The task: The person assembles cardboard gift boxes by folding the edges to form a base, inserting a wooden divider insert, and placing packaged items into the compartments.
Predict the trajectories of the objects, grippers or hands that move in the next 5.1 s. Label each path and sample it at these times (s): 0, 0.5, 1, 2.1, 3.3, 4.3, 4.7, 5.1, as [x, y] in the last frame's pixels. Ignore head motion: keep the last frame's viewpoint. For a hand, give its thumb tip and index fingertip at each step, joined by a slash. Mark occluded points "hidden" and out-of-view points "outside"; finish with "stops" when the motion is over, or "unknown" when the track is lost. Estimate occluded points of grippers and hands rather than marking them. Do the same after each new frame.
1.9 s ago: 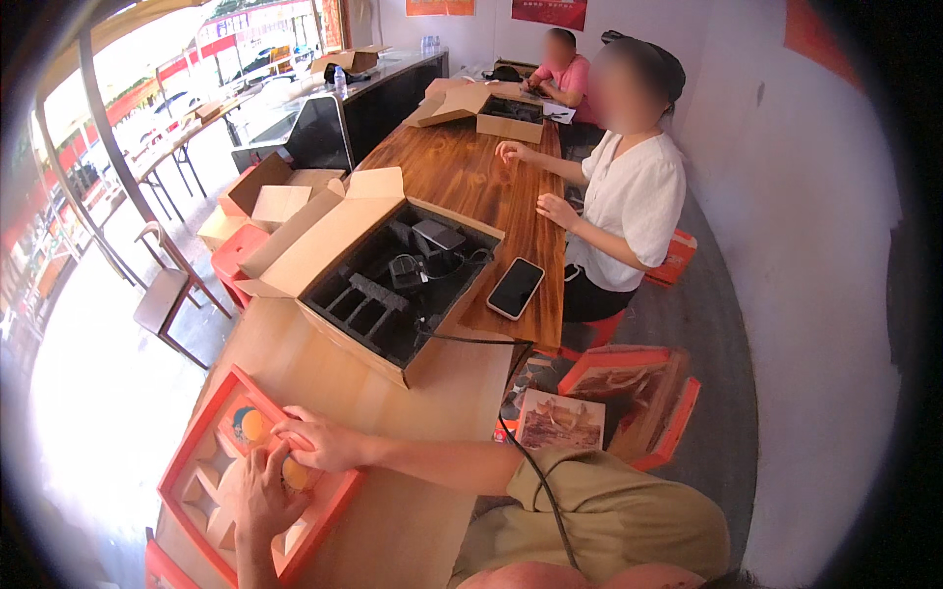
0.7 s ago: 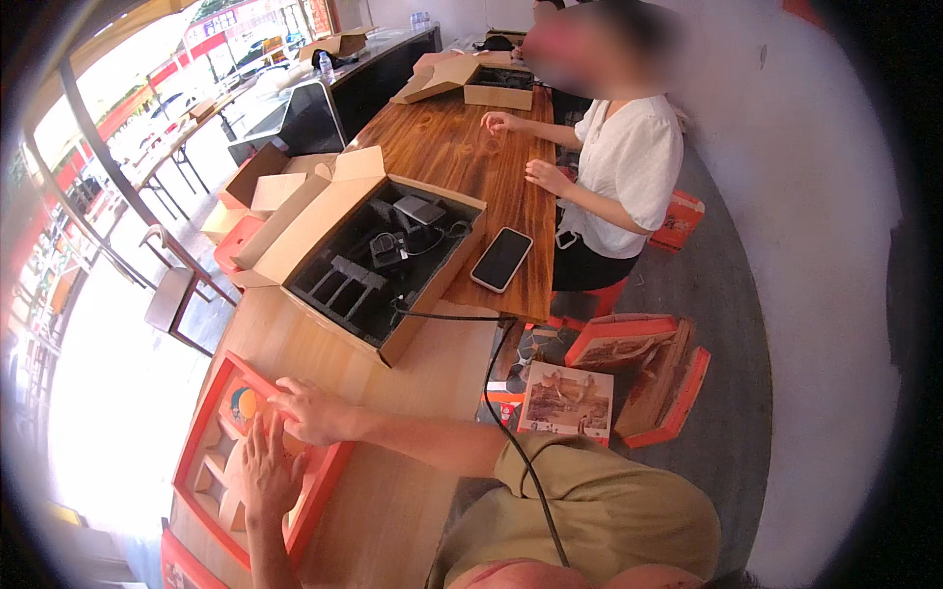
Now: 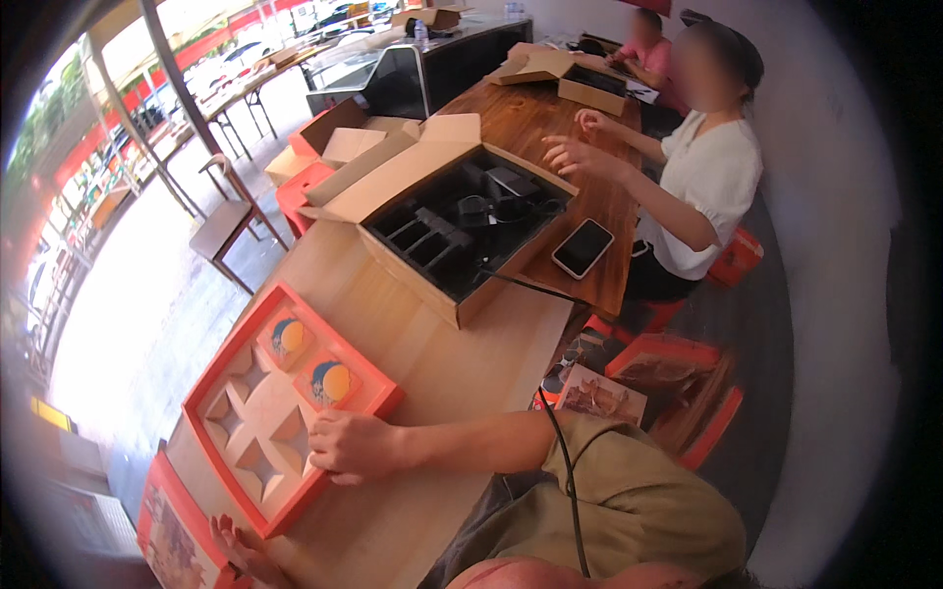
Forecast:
orange gift box lid with printed picture: [180, 533] [180, 533] [180, 533] [180, 533] [180, 533] [183, 558] [180, 564] [170, 571]
left hand: [234, 526]/[211, 516] [261, 512]/[237, 500] [263, 512]/[242, 498] [269, 518]/[250, 501] [274, 515]/[255, 498] [248, 567]/[201, 540] [222, 565]/[213, 557] [185, 577]/[177, 556]
right hand: [337, 479]/[330, 460] [332, 461]/[334, 442] [332, 462]/[330, 445] [332, 463]/[331, 446] [341, 451]/[343, 432] [338, 497]/[327, 493] [308, 574]/[294, 572] [227, 568]/[205, 565]

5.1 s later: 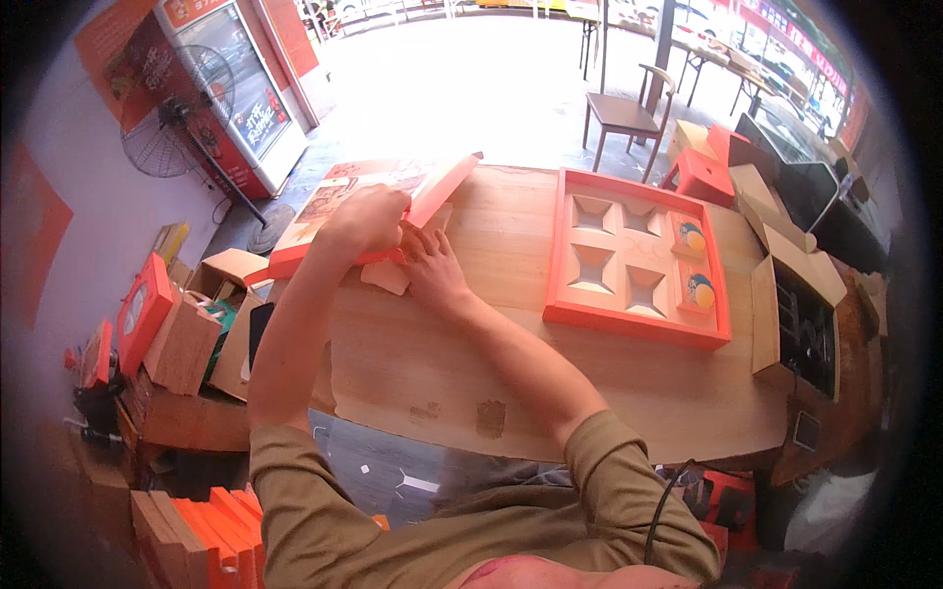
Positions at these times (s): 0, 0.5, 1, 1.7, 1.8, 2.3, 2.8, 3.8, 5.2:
small folding carton with blue and yellow print: [389, 274] [535, 320] [611, 216] [635, 221] [630, 232] [649, 249] [653, 250] [629, 186] [661, 240]
orange gift box lid with printed picture: [361, 209] [391, 218] stops
left hand: [385, 228]/[401, 212] [438, 282]/[434, 277] [601, 199]/[585, 155] [626, 215]/[616, 169] [623, 207]/[608, 164] [639, 207]/[647, 202] [643, 217]/[651, 203] [605, 196]/[595, 163] [647, 224]/[659, 210]
right hand: [408, 269]/[397, 245] [562, 318]/[551, 297] [664, 195]/[660, 180] [648, 217]/[659, 185] [642, 223]/[646, 188] [645, 237]/[654, 181] [643, 227]/[652, 180] [661, 208]/[672, 156] [646, 234]/[667, 180]

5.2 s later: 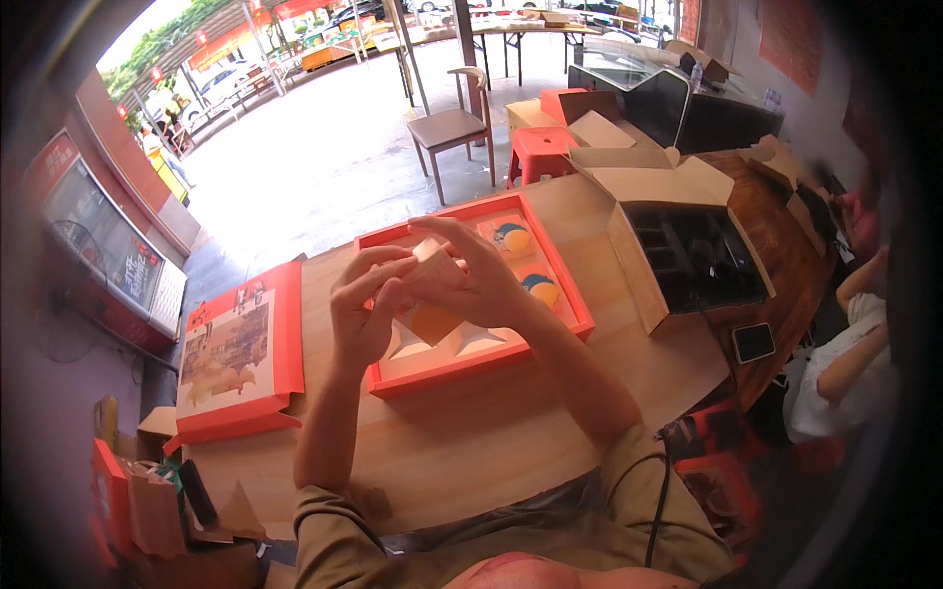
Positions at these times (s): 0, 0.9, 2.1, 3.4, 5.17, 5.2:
small folding carton with blue and yellow print: [432, 289] [425, 268] [466, 322] [468, 325] [463, 318] [463, 318]
left hand: [407, 283]/[415, 259] [438, 311]/[379, 222] [479, 349]/[484, 290] [474, 351]/[486, 297] [468, 344]/[484, 294] [469, 344]/[485, 294]
right hand: [414, 291]/[415, 221] [452, 223]/[425, 227] [519, 177]/[506, 164] [478, 210]/[470, 191] [449, 238]/[442, 212] [448, 240]/[441, 215]

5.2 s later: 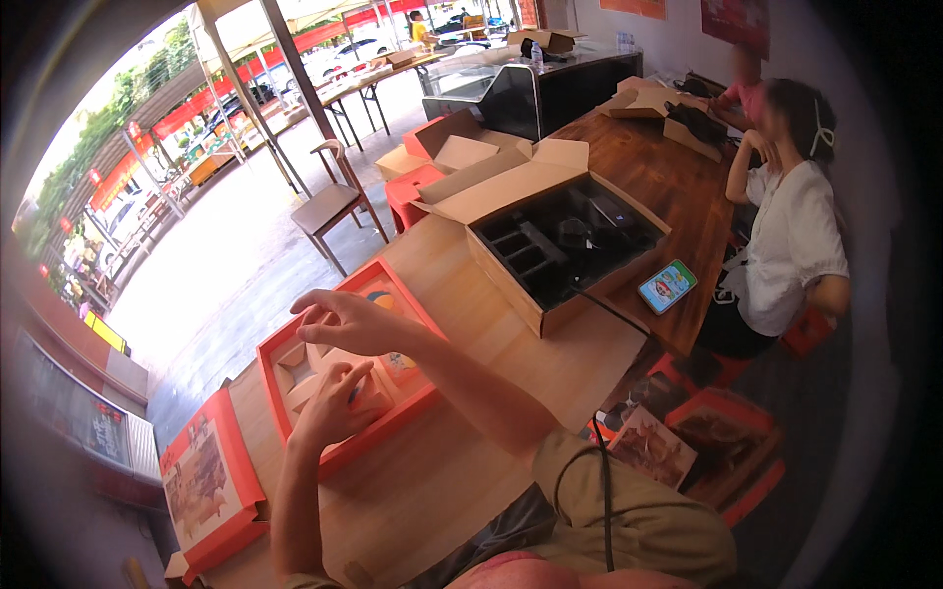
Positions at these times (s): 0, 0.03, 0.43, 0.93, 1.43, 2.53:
left hand: [376, 413]/[370, 366] [376, 414]/[370, 365] [383, 407]/[378, 358] [358, 405]/[359, 383] [375, 417]/[369, 396] [279, 535]/[242, 514]
right hand: [301, 338]/[296, 315] [302, 340]/[297, 317] [315, 362]/[305, 324] [330, 354]/[345, 323] [328, 411]/[322, 369] [305, 382]/[312, 352]

